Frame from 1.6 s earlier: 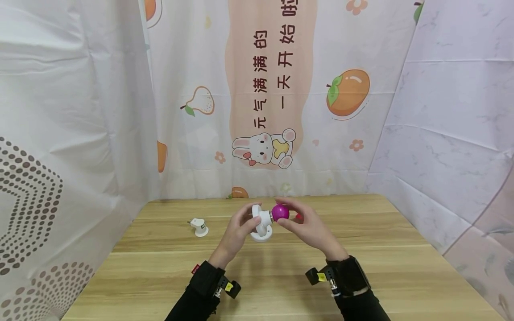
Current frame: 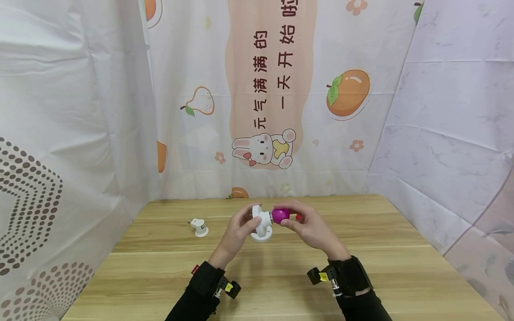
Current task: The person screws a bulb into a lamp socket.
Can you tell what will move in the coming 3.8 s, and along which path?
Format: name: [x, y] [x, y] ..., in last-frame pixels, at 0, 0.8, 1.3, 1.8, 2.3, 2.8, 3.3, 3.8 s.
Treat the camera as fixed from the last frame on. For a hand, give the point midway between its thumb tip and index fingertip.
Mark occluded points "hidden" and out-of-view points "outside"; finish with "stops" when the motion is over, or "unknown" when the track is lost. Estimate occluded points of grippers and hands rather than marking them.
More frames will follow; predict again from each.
white round-base lamp socket: [261, 218] [262, 218] [263, 218] [264, 219] [264, 219] [265, 222] [272, 234] [271, 227]
left hand: [265, 212] [266, 213] [267, 213] [267, 214] [268, 214] [270, 220] [276, 234] [272, 229]

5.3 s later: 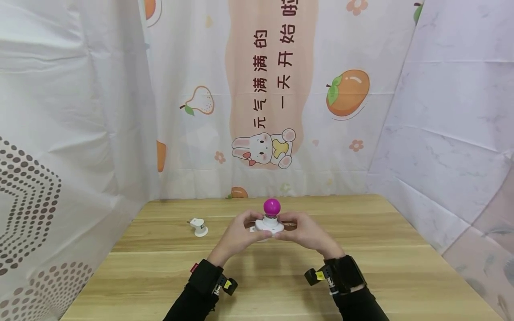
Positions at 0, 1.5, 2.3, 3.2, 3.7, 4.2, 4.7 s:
magenta light bulb: [272, 208] [287, 235] [285, 233] [281, 224] stops
white round-base lamp socket: [270, 226] [287, 250] [287, 247] [281, 237] stops
left hand: [272, 228] [291, 257] [289, 253] [283, 243] [281, 243] [269, 243] [237, 228]
right hand: [276, 231] [293, 258] [295, 255] [289, 245] stops

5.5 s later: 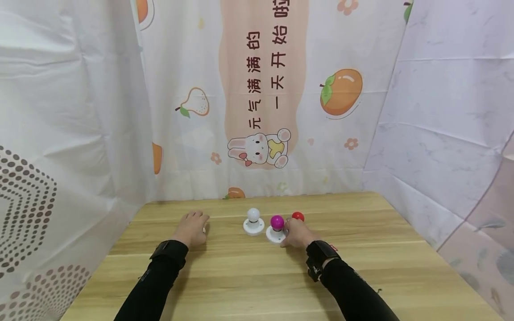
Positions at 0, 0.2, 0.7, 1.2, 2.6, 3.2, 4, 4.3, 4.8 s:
white plug-in lamp socket: [203, 230] [204, 232] [206, 232] [218, 232] [260, 232] stops
left hand: [209, 226] [207, 232] [205, 234] [221, 235] [266, 234] [270, 236] [272, 243] stops
right hand: [286, 243] [286, 244] [286, 243] [286, 242] [276, 242] [269, 239] [273, 242] [275, 241] [291, 211]

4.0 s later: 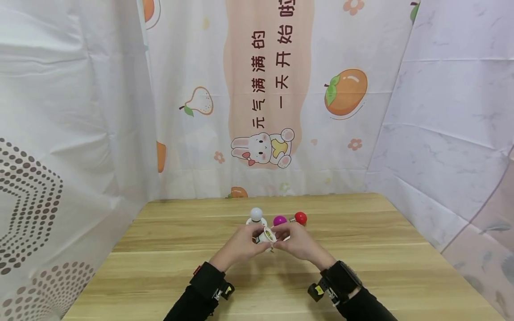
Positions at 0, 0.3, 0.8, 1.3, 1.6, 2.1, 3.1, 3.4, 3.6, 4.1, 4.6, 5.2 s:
red light bulb: [300, 218] [300, 218] [300, 218] [300, 218] [300, 218] [300, 222] [301, 220] [297, 219] [291, 218] [282, 219] [277, 223] [276, 226]
right hand: [276, 241] [278, 241] [295, 211] [303, 202] [300, 213] [302, 226] [303, 223] [297, 220] [293, 219] [284, 221] [278, 225] [277, 228]

